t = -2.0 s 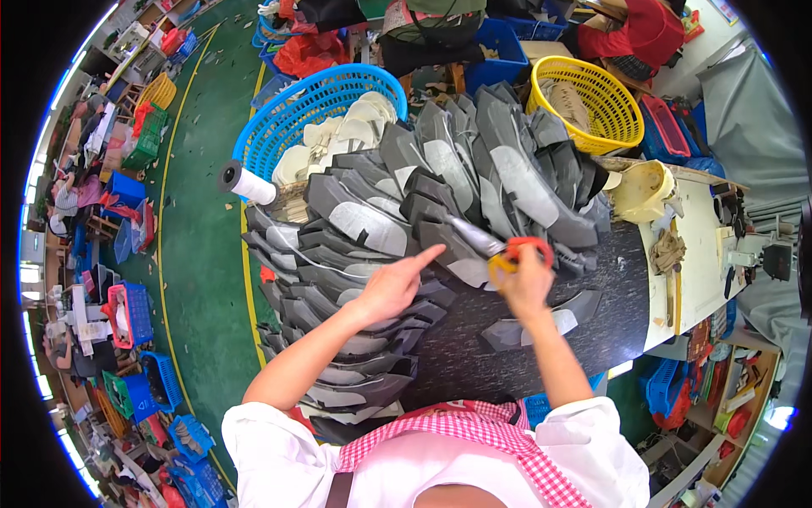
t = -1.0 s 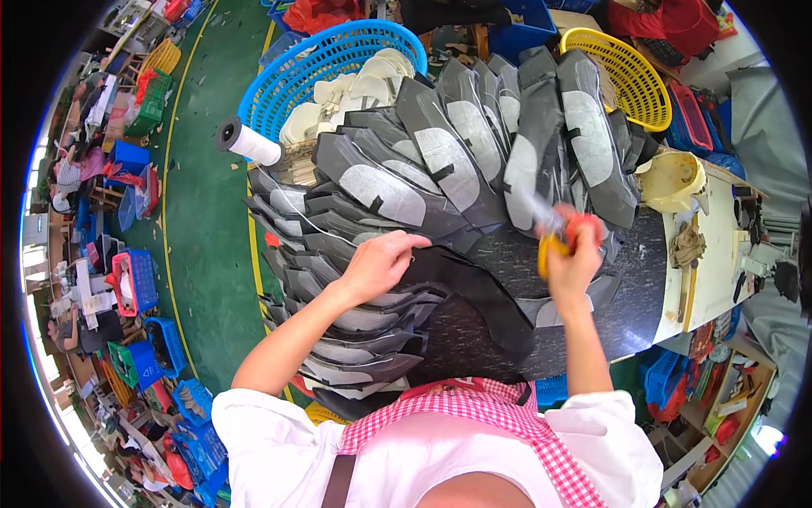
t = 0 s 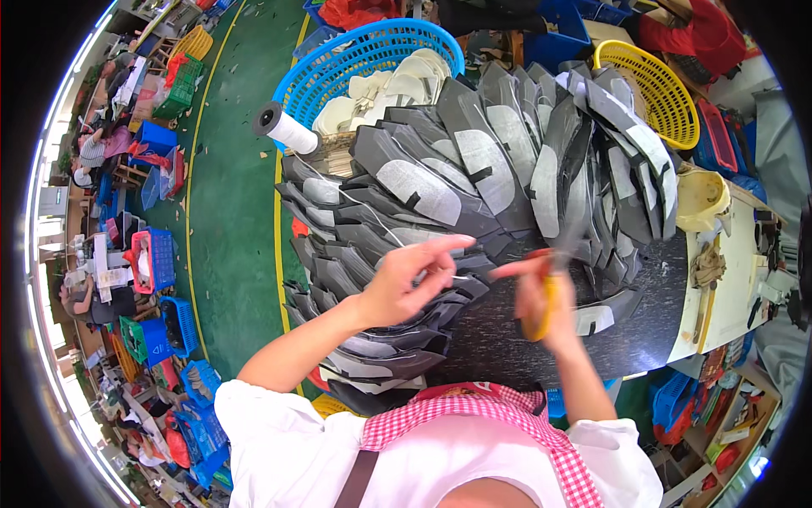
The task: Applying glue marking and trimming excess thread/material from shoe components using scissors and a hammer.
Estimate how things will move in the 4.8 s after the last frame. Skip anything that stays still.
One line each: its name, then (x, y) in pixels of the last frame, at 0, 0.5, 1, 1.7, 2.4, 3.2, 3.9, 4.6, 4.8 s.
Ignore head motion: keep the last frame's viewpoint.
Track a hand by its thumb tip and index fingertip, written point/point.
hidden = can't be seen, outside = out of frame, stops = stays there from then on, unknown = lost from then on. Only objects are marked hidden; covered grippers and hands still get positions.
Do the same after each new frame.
red and yellow handled scissors: (548, 273) (501, 243) (500, 239) (441, 185) (482, 252) (452, 214) (453, 272) (427, 263) (427, 225)
thin white tape strip: (355, 248) (390, 222) (372, 201) (358, 186) (399, 225) (353, 195) (303, 207) (302, 208) (345, 219)
left hand: (445, 279)/(467, 240) (381, 224)/(373, 223) (376, 208)/(365, 196) (391, 217)/(398, 173) (394, 234)/(381, 228) (400, 243)/(405, 191) (366, 270)/(353, 267) (340, 243)/(348, 213) (393, 271)/(398, 216)
right hand: (533, 266)/(525, 274) (486, 244)/(504, 237) (490, 252)/(509, 229) (399, 208)/(411, 202) (479, 254)/(492, 246) (408, 241)/(434, 237) (461, 285)/(467, 269) (422, 280)/(442, 261) (395, 261)/(402, 259)

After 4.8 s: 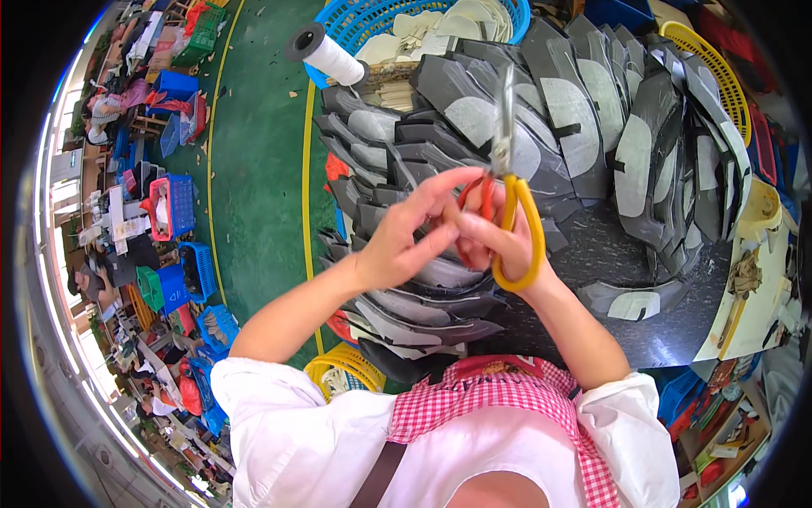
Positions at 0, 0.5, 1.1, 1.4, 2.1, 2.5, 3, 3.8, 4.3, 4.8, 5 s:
red and yellow handled scissors: (502, 184) (510, 257) (463, 230) (513, 260) (444, 324) (466, 321) (664, 158) (521, 290) (511, 255) (428, 258) (458, 269)
thin white tape strip: (403, 168) (348, 195) (357, 193) (361, 194) (310, 233) (296, 205) (322, 215) (351, 276) (334, 209) (332, 205) (320, 213)
stack of grey shoe uppers: hidden (412, 305) (412, 305) (412, 305) (412, 305) (377, 370) (623, 122) (617, 127) stops
left hand: (458, 234)/(470, 169) (406, 262)/(393, 262) (372, 215)/(382, 190) (394, 279)/(408, 244) (335, 288)/(345, 283) (287, 283)/(294, 279) (339, 270)/(345, 256) (392, 326)/(406, 306) (393, 261)/(389, 254) (360, 256)/(367, 235) (350, 263)/(353, 242)
right hand: (463, 223)/(467, 219) (497, 272)/(517, 261) (469, 250)/(481, 214) (488, 272)/(499, 260) (448, 339)/(458, 313) (406, 361)/(435, 317) (655, 167)/(677, 158) (502, 298)/(517, 288) (513, 262)/(521, 243) (438, 276)/(448, 245) (459, 292)/(472, 252)

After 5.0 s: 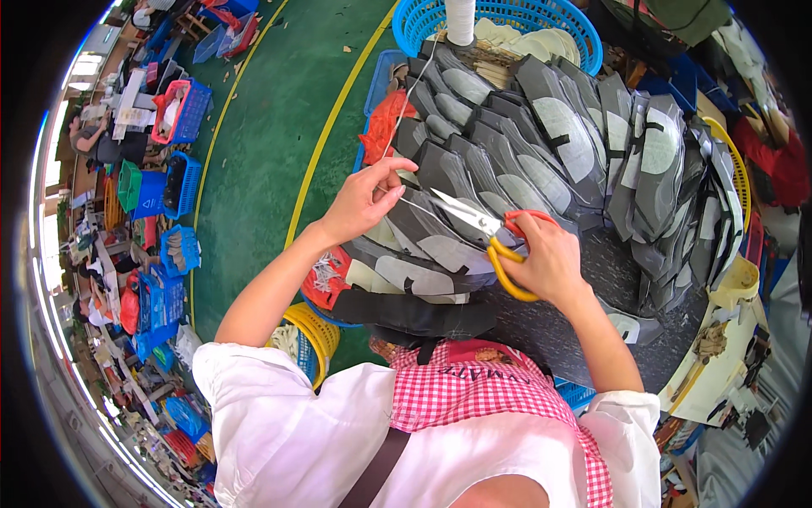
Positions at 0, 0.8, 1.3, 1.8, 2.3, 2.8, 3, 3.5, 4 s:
red and yellow handled scissors: (499, 234) (520, 227) (506, 262) (724, 202) (479, 305) (536, 231) (550, 202) (530, 219) (503, 224)
thin white tape strip: (393, 133) (385, 146) (397, 138) (372, 144) (344, 136) (438, 154) (448, 110) (394, 230) (357, 163)
stack of grey shoe uppers: hidden (490, 189) (504, 230) (682, 184) (665, 187) stops
small stack of grey shoe uppers: (412, 312) (412, 312) (412, 312) (412, 312) (410, 317) (445, 245) stops
left hand: (398, 192)/(412, 172) (387, 213)/(397, 210) (399, 208)/(406, 203) (375, 192)/(383, 184) (340, 168)/(348, 164) (456, 213)/(469, 190) (475, 168)/(482, 158) (384, 232)/(376, 235) (376, 226)/(372, 213)
right hand: (494, 254)/(515, 223) (493, 252)/(522, 213) (491, 287)/(513, 253) (725, 205)/(739, 199) (470, 320)/(477, 301) (506, 240)/(516, 235) (494, 215)/(519, 209) (512, 230)/(531, 216) (491, 242)/(508, 212)

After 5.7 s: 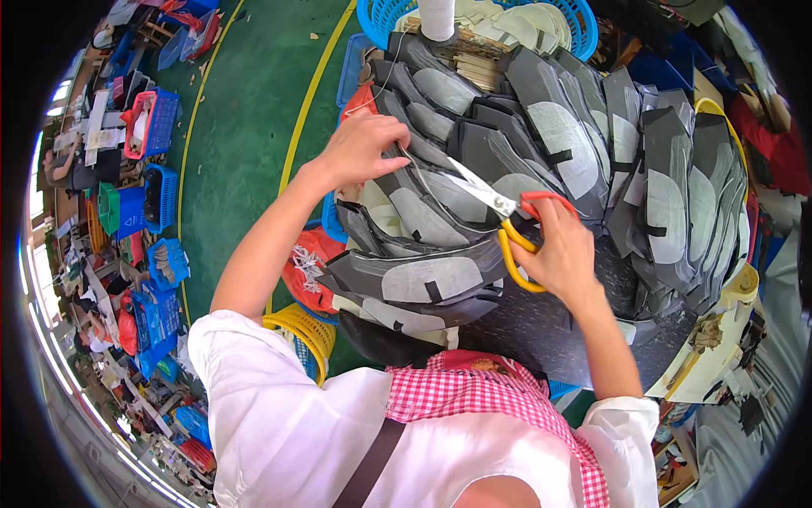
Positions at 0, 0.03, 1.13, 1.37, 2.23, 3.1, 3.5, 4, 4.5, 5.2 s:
red and yellow handled scissors: (511, 215) (507, 209) (562, 296) (618, 369) (672, 354) stops
wooden-handled hammer: (686, 371) (686, 371) (686, 371) (686, 371) (686, 371) (686, 371) (690, 354) (704, 377) (606, 377) (607, 379)
single grey shoe upper with white patch: (628, 333) (628, 333) (628, 333) (628, 333) (628, 327) (634, 338) (603, 389) (575, 383) (573, 376) (571, 376)
left hand: (400, 160)/(399, 147) (398, 160)/(399, 146) (282, 127)/(291, 112) (321, 211)/(314, 193) (575, 320)/(606, 308) (573, 327)/(603, 311) (535, 384)/(560, 367) (570, 356)/(592, 341) (571, 358)/(587, 347) (573, 356)/(582, 352)
right hand: (512, 232)/(532, 204) (511, 229)/(533, 197) (539, 308)/(556, 304) (602, 363)/(613, 364) (455, 358)/(462, 350) (536, 390)/(533, 386) (688, 349)/(695, 350) (701, 377)/(707, 377) (593, 377)/(601, 372) (597, 371)/(605, 358)

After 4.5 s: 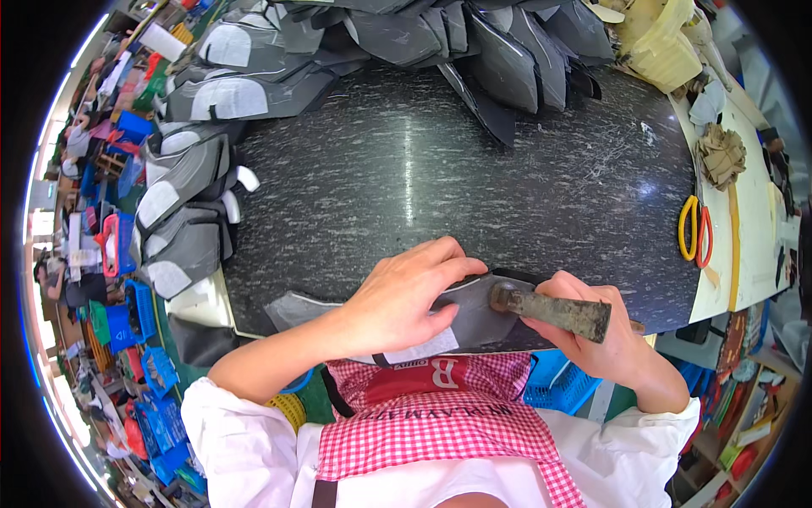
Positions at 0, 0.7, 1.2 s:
wooden-handled hammer: (558, 311) (547, 306) (544, 290)
left hand: (452, 306)/(476, 270) (455, 301)/(469, 284) (444, 319)/(459, 301)
right hand: (537, 329)/(542, 307) (521, 305)/(516, 267) (519, 306)/(504, 258)

